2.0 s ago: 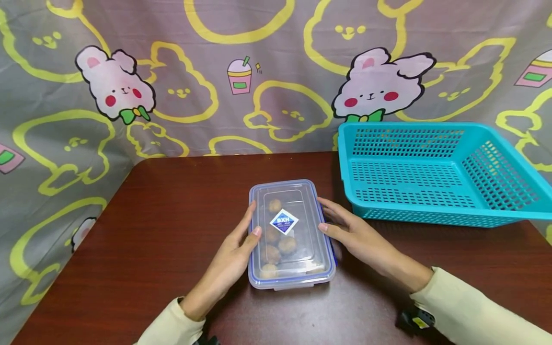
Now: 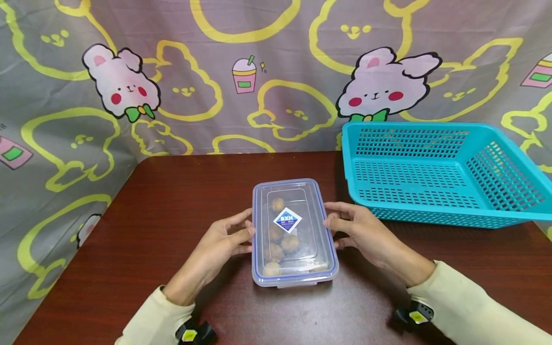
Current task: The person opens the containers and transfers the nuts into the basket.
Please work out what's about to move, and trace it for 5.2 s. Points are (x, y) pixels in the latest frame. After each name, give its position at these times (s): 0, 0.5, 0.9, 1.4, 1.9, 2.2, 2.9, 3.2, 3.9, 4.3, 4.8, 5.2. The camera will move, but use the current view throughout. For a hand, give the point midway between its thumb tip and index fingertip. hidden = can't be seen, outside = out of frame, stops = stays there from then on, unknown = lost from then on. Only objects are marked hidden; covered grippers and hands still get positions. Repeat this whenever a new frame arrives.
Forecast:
clear plastic lid with blue trim: (292, 229) (291, 228) (291, 227) (288, 224) (282, 208) (280, 202) (271, 186) (271, 211) (248, 215) (231, 216) (209, 214) (201, 215)
left hand: (254, 220) (256, 221) (255, 219) (249, 218) (240, 206) (238, 207) (229, 211) (226, 211) (210, 209) (193, 205) (175, 201) (166, 200)
right hand: (323, 213) (322, 213) (322, 212) (322, 211) (319, 200) (319, 193) (321, 191) (316, 197) (289, 207) (271, 204) (250, 195) (239, 195)

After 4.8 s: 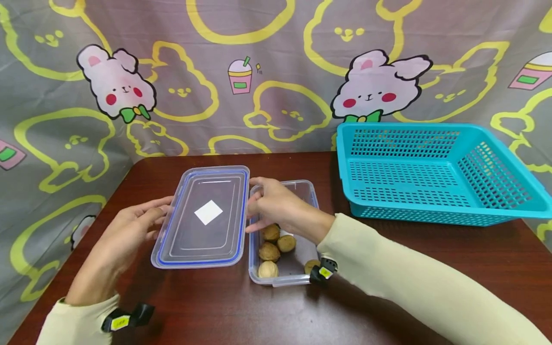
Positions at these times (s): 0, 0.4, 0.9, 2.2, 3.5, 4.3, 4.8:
clear plastic lid with blue trim: (205, 215) (197, 215) (191, 217) (194, 224) stops
left hand: (171, 202) (162, 201) (154, 203) (150, 206) (187, 198) (247, 221) (263, 235)
right hand: (247, 195) (236, 195) (217, 205) (216, 211) (236, 200) (275, 222) (278, 249)

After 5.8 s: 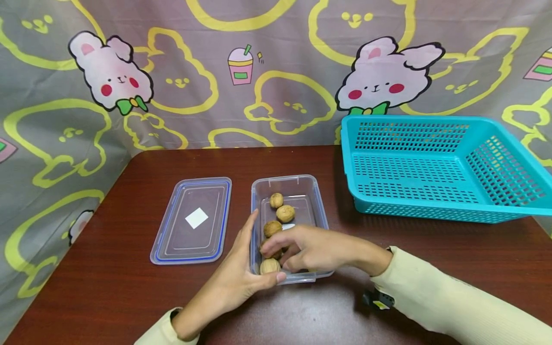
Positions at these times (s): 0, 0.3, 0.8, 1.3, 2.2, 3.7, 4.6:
pale walnut: (270, 266) (270, 266) (269, 266) (269, 266) (267, 262) (293, 223) (358, 133)
right hand: (272, 263) (268, 267) (269, 268) (269, 263) (267, 266) (288, 224) (357, 125)

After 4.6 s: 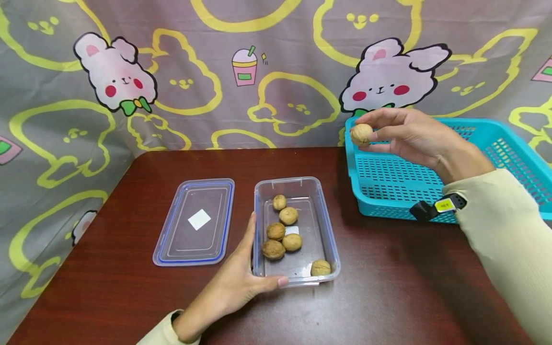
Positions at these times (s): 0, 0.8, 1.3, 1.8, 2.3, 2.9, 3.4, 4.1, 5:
pale walnut: (362, 135) (369, 134) (368, 152) (367, 163) stops
right hand: (361, 127) (367, 129) (365, 150) (363, 163) (362, 162) (364, 157) (364, 144) (355, 146) (294, 221)

